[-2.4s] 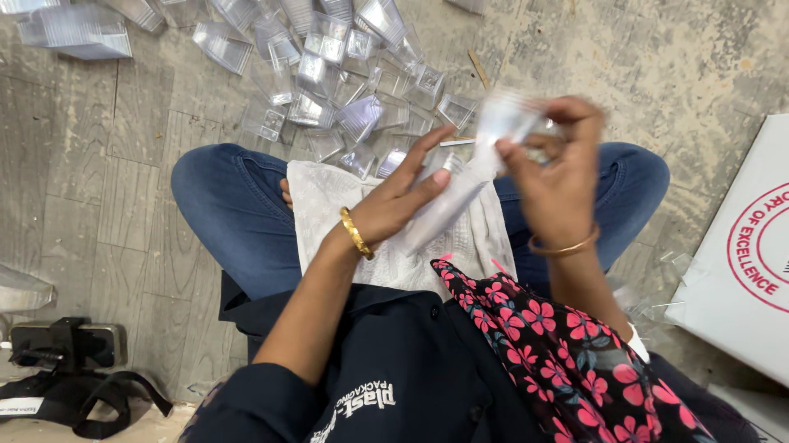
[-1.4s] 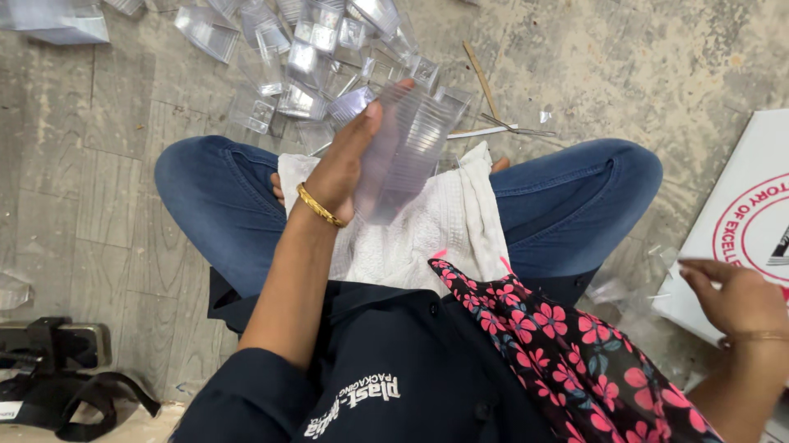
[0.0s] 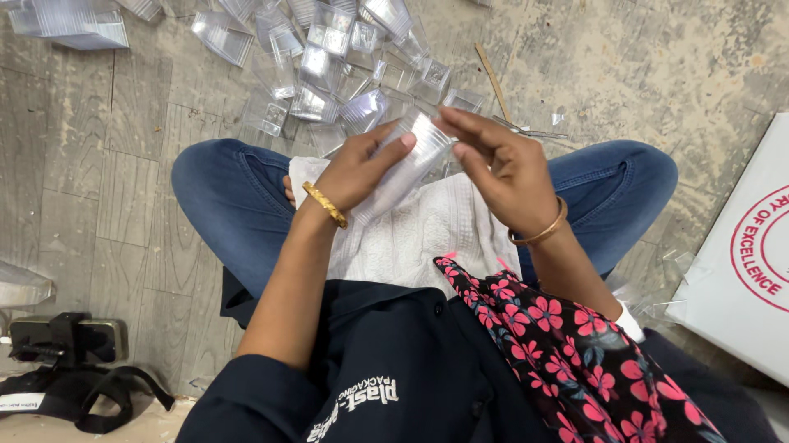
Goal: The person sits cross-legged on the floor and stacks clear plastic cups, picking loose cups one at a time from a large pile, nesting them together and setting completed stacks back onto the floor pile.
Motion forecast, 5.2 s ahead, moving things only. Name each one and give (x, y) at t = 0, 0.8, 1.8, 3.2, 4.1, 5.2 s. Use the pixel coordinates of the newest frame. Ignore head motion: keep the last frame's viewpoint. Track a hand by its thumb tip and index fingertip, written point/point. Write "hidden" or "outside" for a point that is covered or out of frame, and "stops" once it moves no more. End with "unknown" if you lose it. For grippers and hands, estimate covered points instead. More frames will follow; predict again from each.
tall stack of clear plastic cups: (401, 166) (369, 165) (400, 153) (396, 147) (423, 143) (401, 150)
left hand: (409, 141)/(414, 130) (377, 125)/(378, 115) (420, 149)/(406, 91) (414, 127)/(400, 109) (428, 143)/(430, 100) (400, 141)/(383, 110)
right hand: (460, 151)/(451, 113) (482, 73)/(484, 46) (447, 160)/(442, 124) (510, 79)/(527, 50) (460, 162)/(456, 128) (418, 147)/(404, 136)

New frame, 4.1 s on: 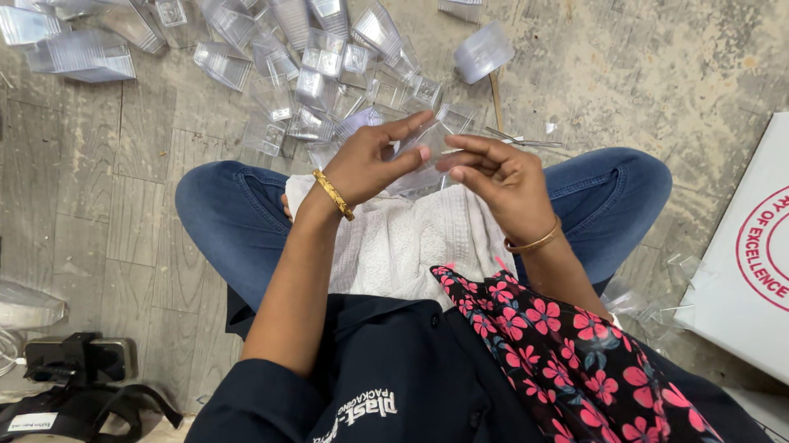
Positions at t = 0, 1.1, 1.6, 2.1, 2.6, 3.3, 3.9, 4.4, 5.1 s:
tall stack of clear plastic cups: (417, 158) (398, 162) (390, 161) (388, 164) (414, 166) (470, 139) outside outside outside
left hand: (425, 156)/(426, 113) (399, 154)/(382, 125) (392, 145)/(393, 119) (389, 151)/(383, 141) (389, 128)/(415, 113) (409, 130)/(439, 129) (325, 138)/(329, 128) (318, 72)/(272, 26) (384, 112)/(365, 83)
right hand: (458, 173)/(453, 139) (417, 159)/(403, 149) (428, 149)/(423, 145) (462, 84)/(496, 39) (493, 116)/(475, 98) (448, 170)/(491, 112) outside (483, 76)/(483, 59) (451, 120)/(457, 98)

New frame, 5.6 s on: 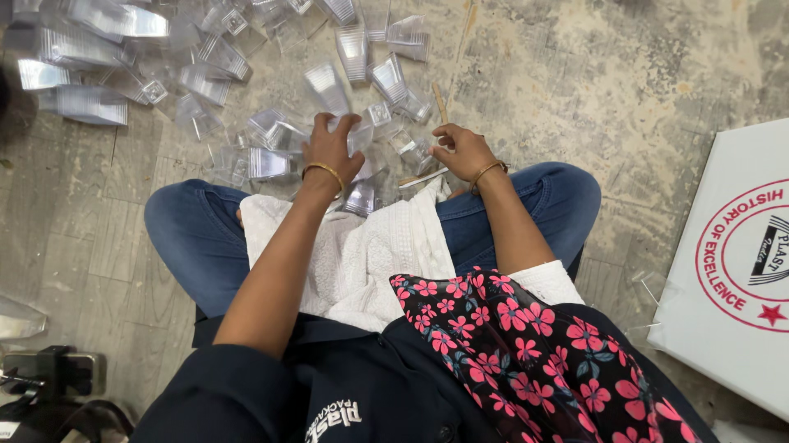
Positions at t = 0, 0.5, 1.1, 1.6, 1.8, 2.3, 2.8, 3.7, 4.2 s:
stack of clear plastic cups: (354, 135) (390, 146) (389, 145) (391, 146) (390, 144) (395, 137) (372, 143) (369, 161) (370, 183)
clear plastic cup: hidden hidden hidden hidden hidden hidden (418, 109) (417, 110) (397, 126)
left hand: (359, 154)/(357, 118) (394, 146)/(378, 115) (395, 124)/(391, 122) (400, 127)/(391, 109) (395, 135)/(388, 112) (413, 157)/(397, 103) (393, 162)/(368, 108) (368, 154)/(359, 128) (364, 152)/(365, 151)
right hand: (427, 150)/(434, 131) (422, 151)/(409, 125) (410, 164)/(401, 141) (416, 155)/(406, 133) (418, 152)/(412, 131) (420, 152)/(411, 127) (475, 96)/(472, 87) (430, 124)/(435, 115) (419, 124)/(419, 119)

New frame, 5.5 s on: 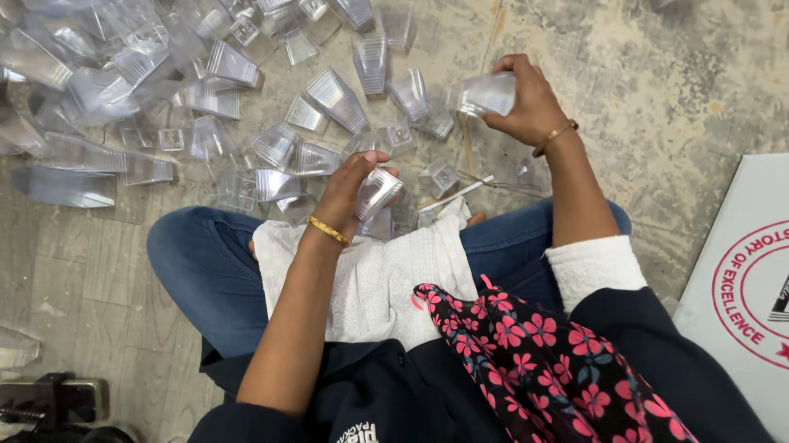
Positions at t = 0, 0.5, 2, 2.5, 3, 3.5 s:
stack of clear plastic cups: (376, 194) (394, 198) (379, 217) (373, 214) (385, 202) (367, 209)
clear plastic cup: hidden (467, 107) (466, 100) (438, 107) hidden hidden
left hand: (368, 156)/(383, 159) (371, 166)/(388, 146) (367, 179)/(384, 175) (361, 173)/(369, 177) (376, 161)/(386, 158) (352, 165)/(370, 162)
right hand: (486, 118)/(497, 69) (417, 138)/(405, 104) (466, 107)/(474, 87) (429, 126)/(422, 120) (449, 144)/(447, 120) (421, 152)/(403, 155)

